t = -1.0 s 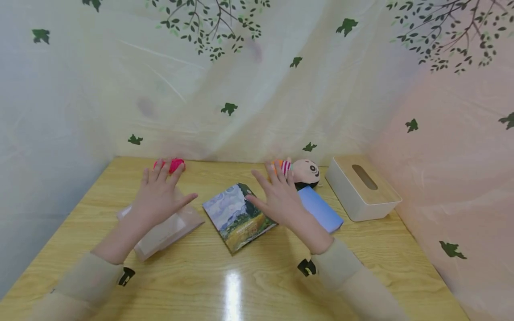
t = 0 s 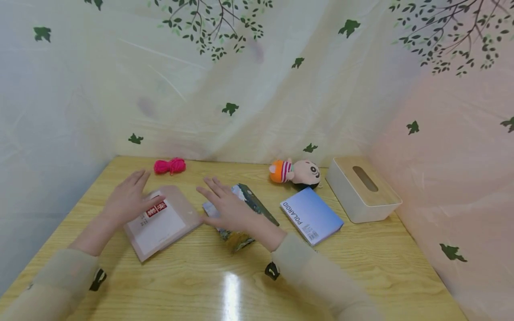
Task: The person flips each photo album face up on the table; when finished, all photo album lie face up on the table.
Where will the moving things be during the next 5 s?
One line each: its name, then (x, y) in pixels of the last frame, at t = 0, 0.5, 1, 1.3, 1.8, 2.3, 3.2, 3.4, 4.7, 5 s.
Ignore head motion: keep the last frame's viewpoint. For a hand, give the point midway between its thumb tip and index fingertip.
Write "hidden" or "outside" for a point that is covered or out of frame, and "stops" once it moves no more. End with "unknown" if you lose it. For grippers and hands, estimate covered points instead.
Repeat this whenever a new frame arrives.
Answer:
pink photo album with red Chinese characters: (161, 222) (161, 222) (161, 222) (160, 222) (161, 219) (170, 211) (177, 200) (175, 201) (167, 217) (166, 221)
left hand: (158, 184) (160, 192) (163, 196) (163, 196) (165, 189) (162, 184) (158, 181) (158, 182) (140, 195) (139, 199)
right hand: (199, 203) (193, 218) (190, 220) (190, 220) (188, 216) (185, 210) (183, 211) (181, 211) (189, 227) (190, 227)

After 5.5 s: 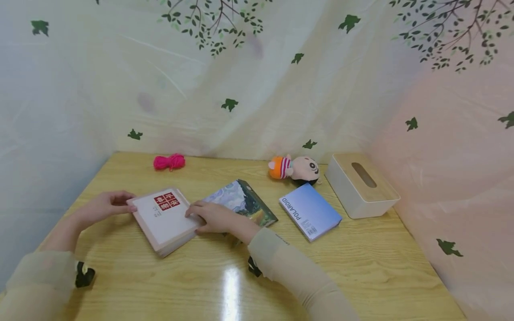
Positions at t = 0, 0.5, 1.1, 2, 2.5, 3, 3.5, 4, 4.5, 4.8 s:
green photo album with landscape painting cover: (239, 212) (239, 212) (239, 212) (239, 212) (239, 212) (239, 212) (244, 213) (251, 210) (261, 200) (267, 192)
left hand: (138, 203) (135, 210) (173, 184) (235, 185) (237, 191) (239, 189) (245, 186) (248, 182) (250, 174) (252, 171)
right hand: (191, 224) (188, 230) (210, 209) (263, 208) (268, 212) (268, 212) (270, 213) (274, 210) (278, 204) (280, 201)

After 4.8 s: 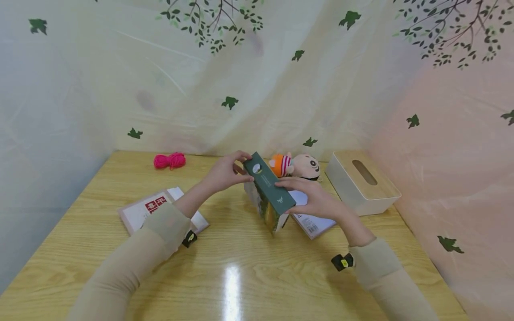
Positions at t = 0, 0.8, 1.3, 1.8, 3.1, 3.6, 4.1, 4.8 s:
green photo album with landscape painting cover: (268, 191) (262, 196) (259, 201) (254, 203) (255, 209) (254, 211) (253, 213) (250, 217)
left hand: (253, 169) (250, 171) (246, 174) (239, 179) (232, 189) (232, 195) (230, 199) (226, 202)
right hand: (281, 200) (273, 206) (270, 208) (270, 218) (272, 216) (271, 219) (269, 221) (265, 226)

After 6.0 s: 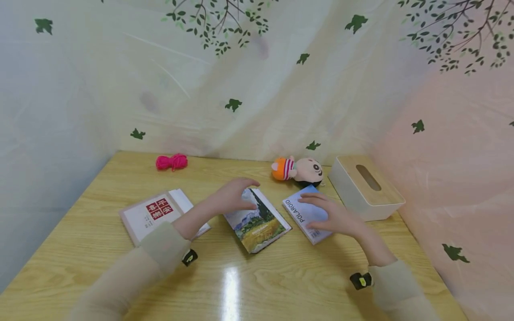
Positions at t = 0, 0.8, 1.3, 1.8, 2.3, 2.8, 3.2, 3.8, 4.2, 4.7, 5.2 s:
left hand: (259, 195) (288, 204) (290, 208) (291, 211) (290, 213) (291, 211) (293, 210) (296, 199) (297, 195) stops
right hand: (302, 213) (337, 215) (335, 216) (334, 219) (336, 220) (336, 216) (335, 216) (336, 212) (334, 212) (334, 213) (330, 216)

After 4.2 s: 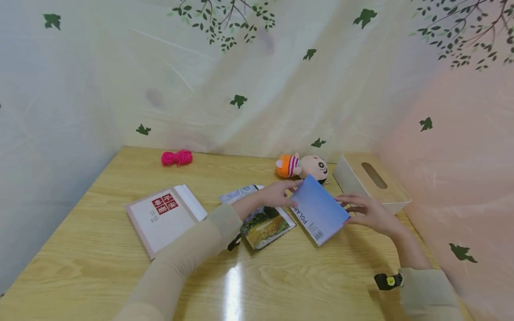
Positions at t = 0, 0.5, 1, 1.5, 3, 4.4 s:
left hand: (302, 192) (303, 189) (302, 188) (300, 190) (295, 198) (296, 211)
right hand: (339, 210) (339, 211) (336, 214) (332, 217) (323, 226) (326, 231)

